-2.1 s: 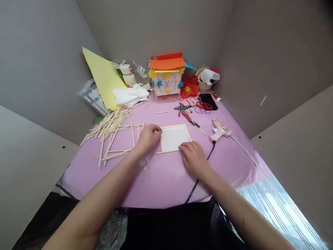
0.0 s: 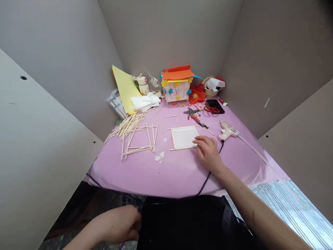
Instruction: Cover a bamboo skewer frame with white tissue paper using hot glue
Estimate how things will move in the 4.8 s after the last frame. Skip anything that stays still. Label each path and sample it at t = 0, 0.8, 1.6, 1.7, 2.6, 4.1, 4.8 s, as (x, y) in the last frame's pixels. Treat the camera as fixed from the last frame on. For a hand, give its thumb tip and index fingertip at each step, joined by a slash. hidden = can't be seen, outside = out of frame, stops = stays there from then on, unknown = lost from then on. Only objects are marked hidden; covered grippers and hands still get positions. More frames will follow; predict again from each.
bamboo skewer frame covered with white tissue paper: (185, 138) (185, 137) (189, 105) (189, 95) (180, 123) (178, 116) (182, 119)
left hand: (133, 239)/(134, 240) (184, 128)/(181, 127) (178, 102)/(180, 103) (173, 98)/(175, 97) (169, 127)/(168, 124) (169, 103)/(162, 89) (170, 126)/(169, 124)
right hand: (199, 146)/(193, 143) (215, 139)/(211, 138) (214, 137)/(213, 136) (207, 132)/(205, 132) (193, 127)/(192, 126) (183, 111)/(186, 115) (192, 117)/(190, 116)

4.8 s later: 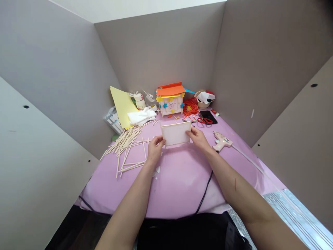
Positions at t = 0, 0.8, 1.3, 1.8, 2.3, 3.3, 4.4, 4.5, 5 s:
bamboo skewer frame covered with white tissue paper: (176, 133) (176, 133) (176, 137) (170, 135) (170, 136) (163, 130) (178, 136) stops
left hand: (165, 141)/(164, 138) (168, 145)/(168, 142) (169, 146)/(172, 142) (167, 144)/(169, 140) (167, 143)/(168, 140) (160, 141)/(160, 137) (168, 144)/(168, 142) (168, 145)/(168, 142) (167, 147)/(167, 146)
right hand: (185, 131)/(184, 130) (186, 136)/(184, 134) (186, 140)/(184, 140) (173, 147)/(172, 147) (174, 146)/(174, 147) (148, 247)/(129, 248) (190, 137)/(188, 136) (189, 138)/(188, 137) (190, 140)/(189, 140)

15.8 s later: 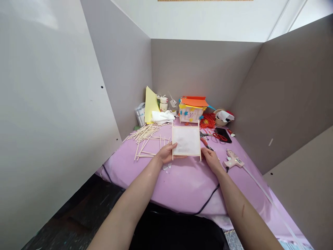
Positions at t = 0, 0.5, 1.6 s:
bamboo skewer frame covered with white tissue paper: (186, 141) (187, 143) (190, 147)
left hand: (178, 144)/(181, 141) (179, 145)/(182, 142) (181, 150)/(186, 145)

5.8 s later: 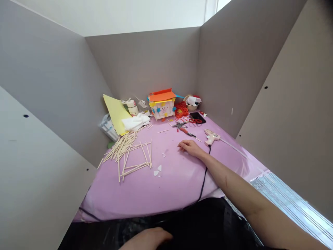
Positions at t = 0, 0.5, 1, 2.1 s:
left hand: outside/(177, 238) (166, 155)/(169, 154) (161, 171)/(165, 171) (153, 177)/(158, 175)

